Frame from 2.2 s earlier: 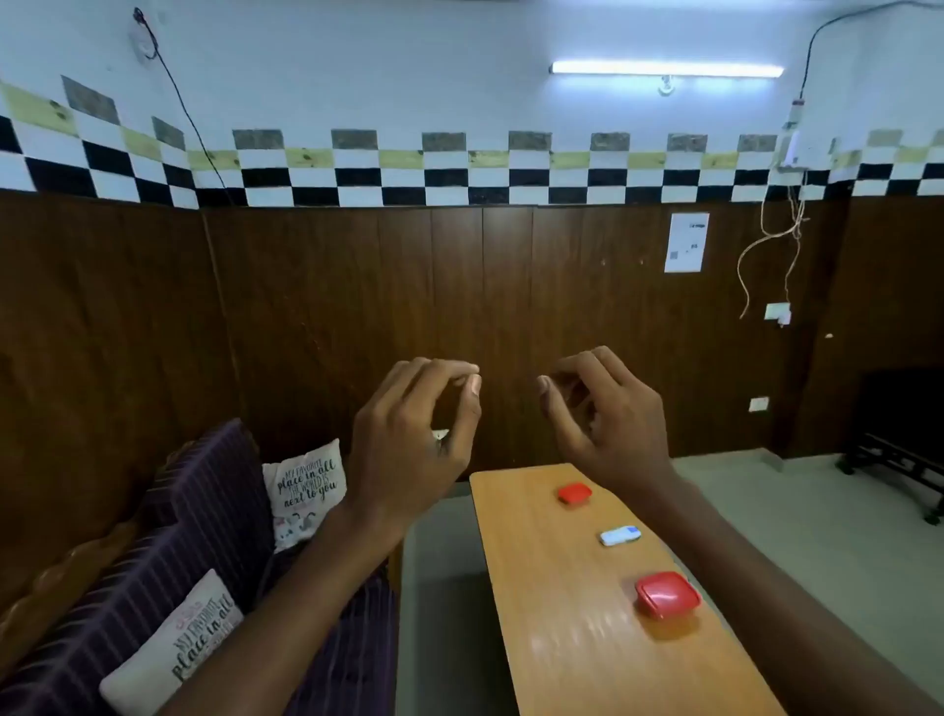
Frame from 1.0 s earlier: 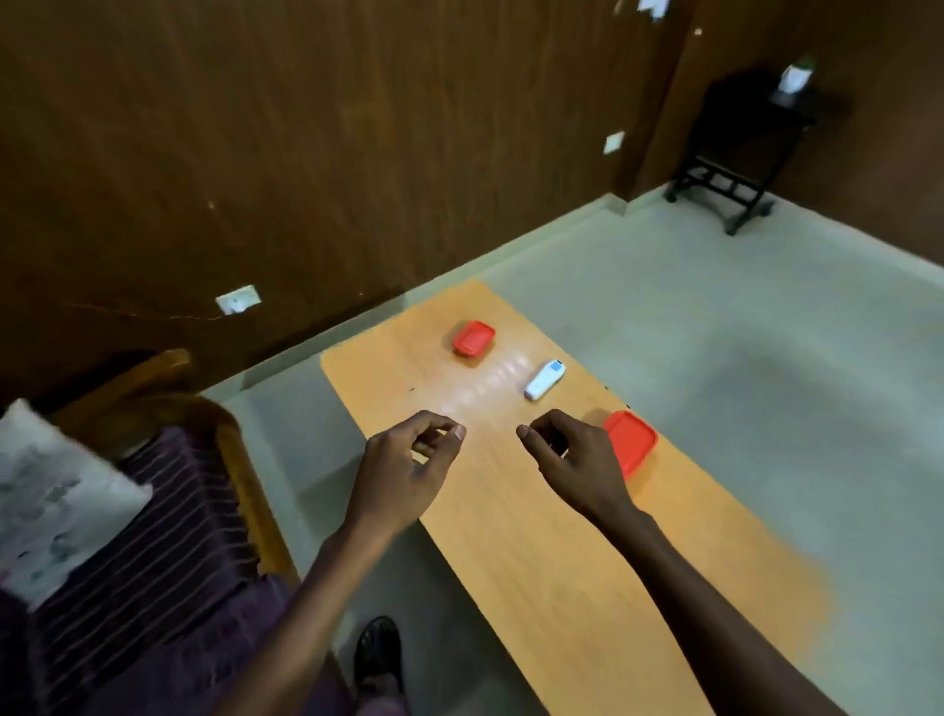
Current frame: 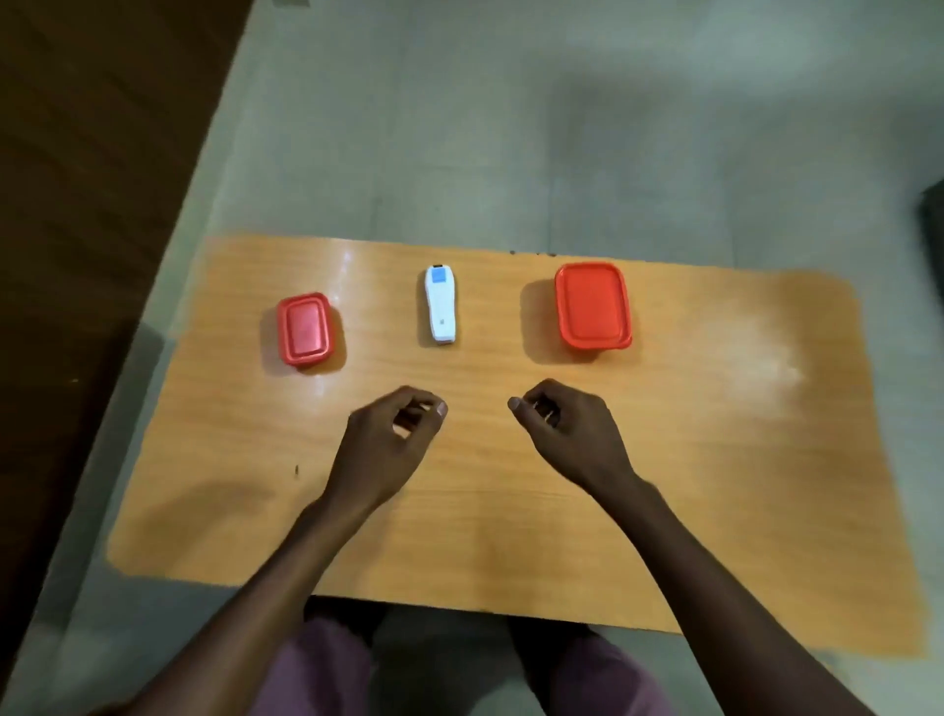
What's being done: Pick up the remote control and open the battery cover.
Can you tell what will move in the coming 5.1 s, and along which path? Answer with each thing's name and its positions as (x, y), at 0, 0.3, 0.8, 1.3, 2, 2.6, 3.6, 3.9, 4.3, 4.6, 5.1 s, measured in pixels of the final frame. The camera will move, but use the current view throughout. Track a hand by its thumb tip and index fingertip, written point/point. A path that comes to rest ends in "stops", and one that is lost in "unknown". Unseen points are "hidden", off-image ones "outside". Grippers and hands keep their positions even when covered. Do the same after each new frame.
white remote control: (440, 303) (440, 303) (440, 303) (440, 303) (427, 332) (450, 457) (443, 461) (441, 455) (443, 458) (438, 442) (432, 437)
white battery cover: (443, 325) (443, 325) (443, 325) (443, 325) (431, 350) (443, 499) (439, 512) (438, 505) (438, 512) (441, 497) (454, 504)
left hand: (440, 410)/(444, 412) (430, 376)/(432, 375) (408, 452)/(408, 448) (376, 493)/(376, 486) (382, 440)/(379, 434) (436, 480)/(446, 457) (434, 488)/(432, 453) (433, 483)/(435, 457) (434, 486)/(431, 453) (434, 477)/(430, 447) (432, 469)/(425, 443)
right hand: (514, 397)/(523, 412) (470, 379)/(477, 388) (446, 444)/(460, 444) (431, 454)/(445, 449) (425, 358)/(441, 373) (441, 492)/(446, 470) (440, 496)/(436, 471) (441, 490)/(435, 474) (441, 495)/(436, 470) (426, 503)/(441, 461) (432, 523)/(449, 465)

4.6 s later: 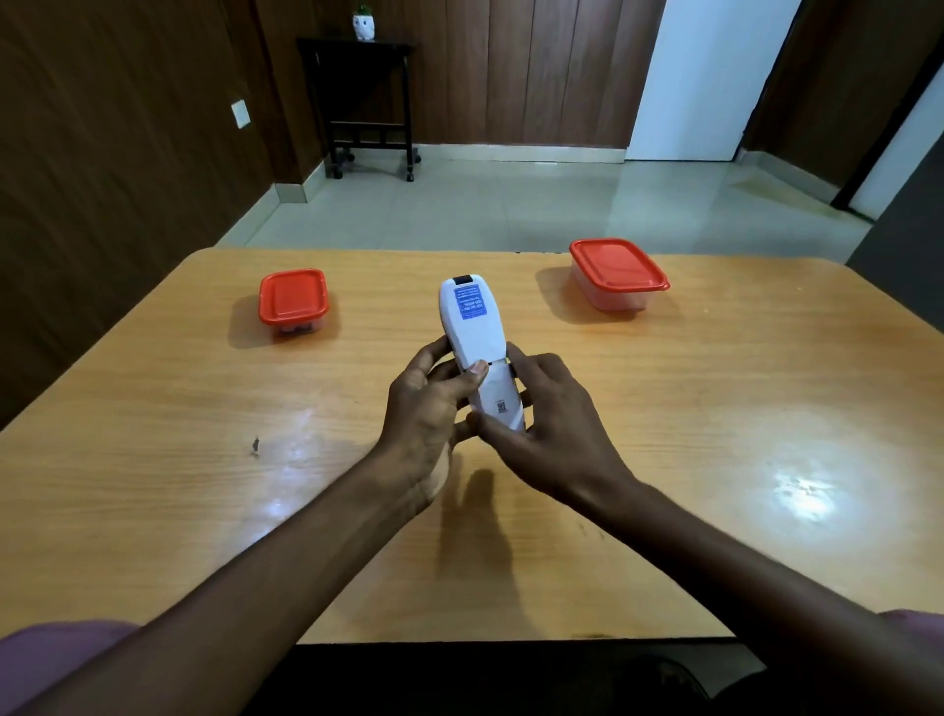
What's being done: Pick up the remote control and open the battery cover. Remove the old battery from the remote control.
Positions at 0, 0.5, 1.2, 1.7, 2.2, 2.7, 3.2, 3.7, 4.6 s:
white remote control: (479, 351) (467, 367) (470, 373) (480, 376) (482, 376) (462, 376) (467, 378) (470, 380) (449, 420)
white battery cover: (500, 399) (522, 408) hidden hidden hidden (560, 410) stops
red battery: hidden (483, 396) (483, 410) (490, 414) (496, 408) (522, 391) hidden hidden hidden
red battery: hidden (491, 390) (493, 407) (490, 408) (487, 408) (484, 408) (488, 411) (502, 406) (530, 420)
left hand: (485, 371)/(473, 335) (477, 374)/(462, 350) (476, 373)/(462, 347) (481, 369)/(470, 350) (484, 371)/(472, 357) (462, 362)/(450, 348) (464, 365)/(452, 351) (476, 370)/(459, 360) (447, 398)/(435, 416)
right hand: (477, 408)/(494, 341) (494, 425)/(501, 371) (502, 402)/(502, 385) (498, 415)/(493, 397) (485, 423)/(505, 401) (522, 387)/(522, 375) (524, 396)/(514, 393) (502, 423)/(504, 393) (537, 422)/(555, 429)

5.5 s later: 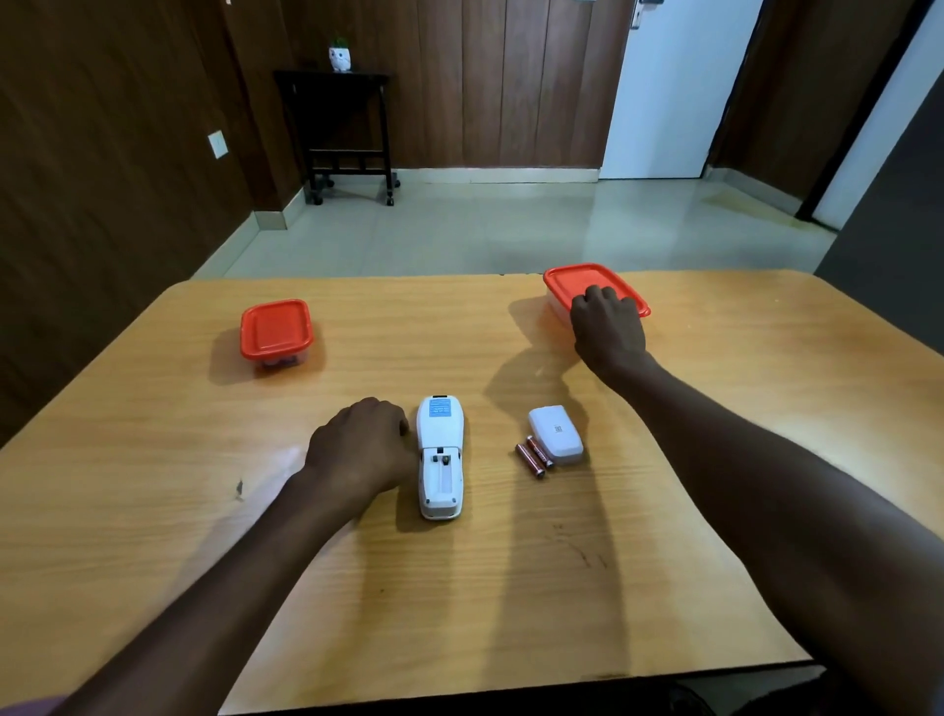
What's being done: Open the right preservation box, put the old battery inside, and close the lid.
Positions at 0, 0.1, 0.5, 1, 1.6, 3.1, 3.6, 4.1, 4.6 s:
large clear plastic box: (583, 307) (578, 313) (499, 377) (450, 411) (444, 403) (521, 391) (639, 439) (642, 463) (642, 463)
large red lid: (593, 286) (588, 292) (498, 342) (454, 362) (445, 355) (533, 361) stops
left hand: (411, 450)/(403, 437) (409, 452)/(406, 433) (444, 366)/(451, 377) (409, 345)/(487, 373) (418, 355)/(483, 373) (470, 370)/(510, 386) (580, 504)/(592, 467) (528, 495)/(554, 471) (525, 475)/(515, 477)
right hand: (598, 321)/(589, 309) (596, 336)/(586, 324) (527, 411)/(506, 375) (484, 427)/(485, 385) (503, 396)/(497, 372) (565, 383)/(552, 392) (694, 419)/(690, 406) (606, 406)/(604, 388) (528, 457)/(503, 438)

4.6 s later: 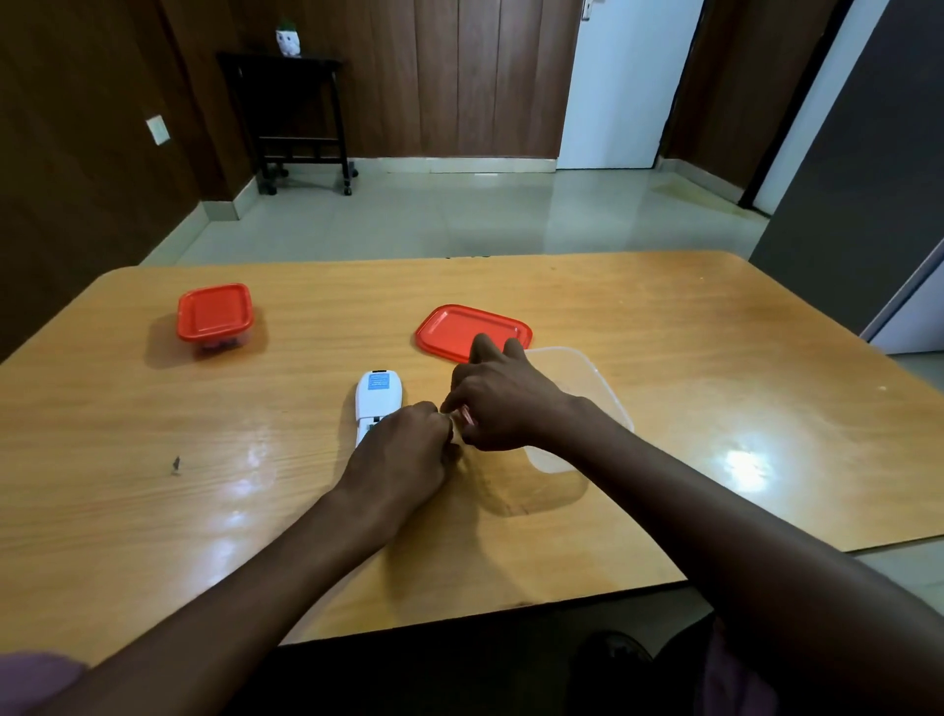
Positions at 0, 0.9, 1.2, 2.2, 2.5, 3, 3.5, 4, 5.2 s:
red battery: hidden (485, 361) (568, 389) (581, 410) (581, 410) (581, 410) hidden hidden hidden
red battery: hidden (456, 390) (546, 384) (549, 422) (549, 422) (549, 422) hidden hidden hidden
large clear plastic box: (572, 413) (572, 413) (572, 413) (572, 413) (572, 413) (572, 413) (572, 413) (568, 430) (560, 443)
large red lid: (470, 332) (470, 332) (470, 332) (482, 334) (495, 313) (558, 349) (569, 396) (571, 394) (566, 413)
left hand: (455, 436)/(448, 440) (459, 394)/(454, 390) (547, 387)/(547, 374) (427, 331)/(413, 317) (458, 311)/(450, 300) (537, 409)/(554, 371) (555, 465)/(587, 440) (551, 452)/(572, 428) (518, 443)/(520, 405)
right hand: (460, 420)/(438, 405) (489, 373)/(483, 353) (572, 395)/(569, 378) (530, 330)/(540, 355) (535, 323)/(544, 352) (581, 299)/(574, 308) (595, 355)/(585, 337) (601, 355)/(585, 335) (590, 348)/(599, 378)

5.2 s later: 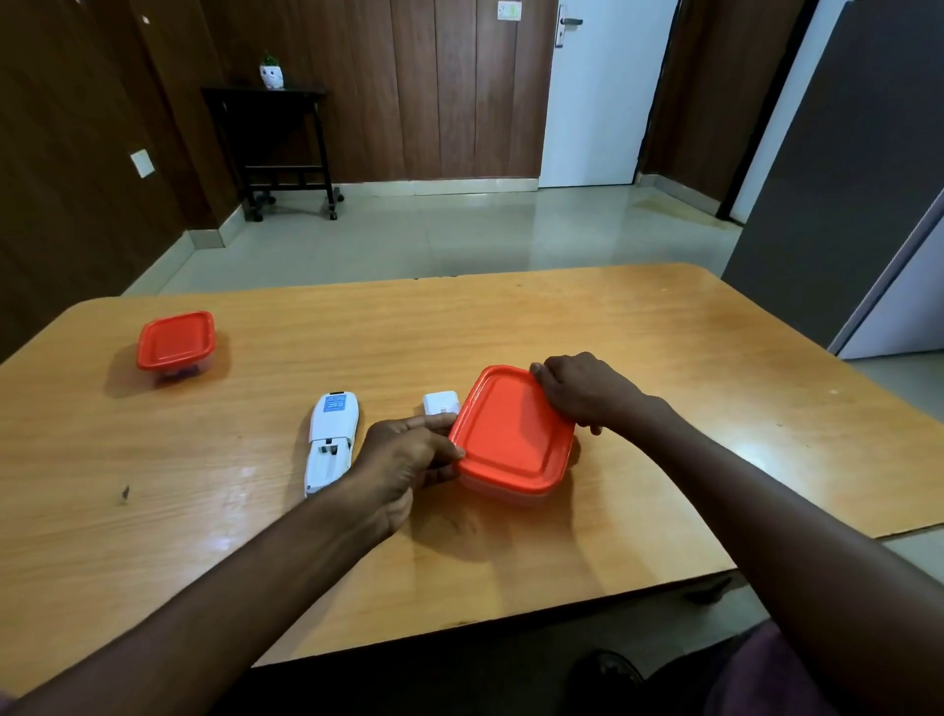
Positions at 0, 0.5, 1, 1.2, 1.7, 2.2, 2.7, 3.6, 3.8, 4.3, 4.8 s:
large clear plastic box: (512, 458) (522, 495) (522, 512) (516, 508) (493, 498) (505, 507) (506, 526) (508, 526) (498, 505) (515, 529) (520, 518)
large red lid: (513, 428) (524, 465) (525, 483) (520, 477) (493, 482) (506, 491) (507, 513) (510, 502) (500, 474) (518, 513) (525, 494)
left hand: (463, 459)/(467, 422) (458, 447)/(452, 432) (456, 447)/(447, 422) (455, 436)/(440, 417) (442, 434)/(437, 425) (450, 437)/(442, 435) (474, 452)/(476, 434) (470, 447)/(465, 439) (434, 437)/(431, 425) (470, 444)/(464, 426) (464, 450)/(462, 452)
right hand: (539, 363)/(551, 392) (516, 375)/(551, 410) (480, 397)/(524, 429) (484, 393)/(524, 430) (489, 389)/(514, 428) (507, 382)/(523, 407) (468, 396)/(506, 434) (471, 406)/(517, 438) (494, 387)/(519, 418) (460, 407)/(491, 444) (489, 389)/(519, 418)

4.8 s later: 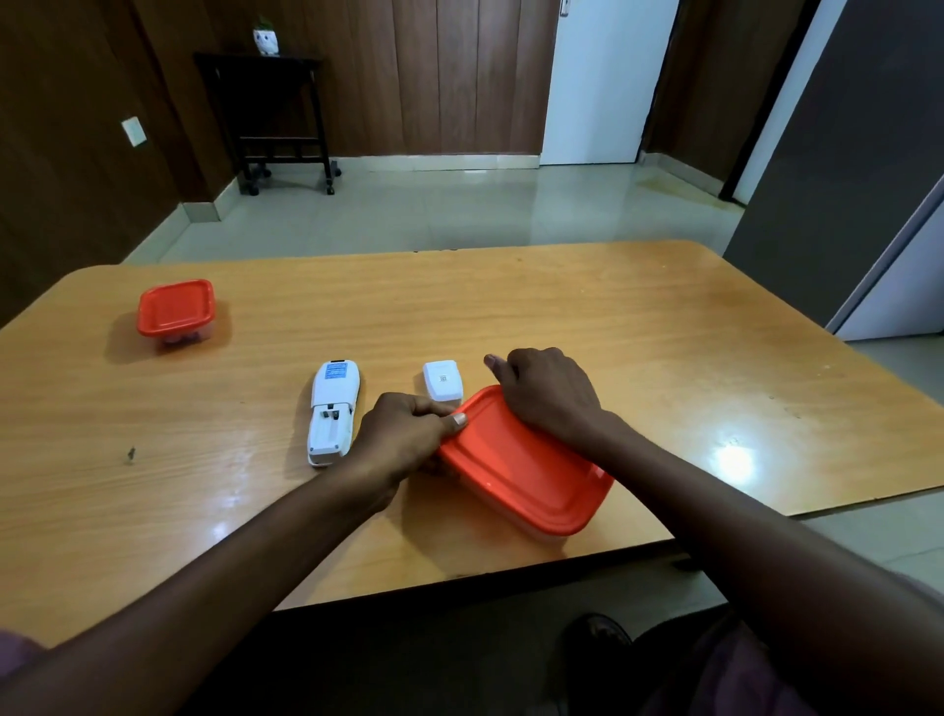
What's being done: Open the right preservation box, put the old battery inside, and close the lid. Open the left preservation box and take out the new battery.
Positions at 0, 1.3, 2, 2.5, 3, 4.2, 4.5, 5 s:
large clear plastic box: (518, 484) (678, 258) (691, 250) stops
large red lid: (524, 461) (690, 243) (693, 234) stops
small box with red lid: (175, 310) (175, 310) (175, 310) (175, 310) (175, 310) (380, 348) (393, 360) (393, 361)
left hand: (465, 415)/(463, 417) (618, 337)/(579, 307) (612, 334)/(581, 308) (404, 363)/(388, 320) (231, 460)/(207, 432) (342, 380)/(353, 334) (378, 393)/(356, 340) (399, 401)/(371, 356)
right hand: (490, 357)/(518, 386) (678, 262)/(676, 267) (646, 260)/(645, 248) (451, 323)/(452, 319) (209, 366)/(209, 343) (445, 354)/(429, 335) (448, 383)/(410, 347) (373, 381)/(379, 361)

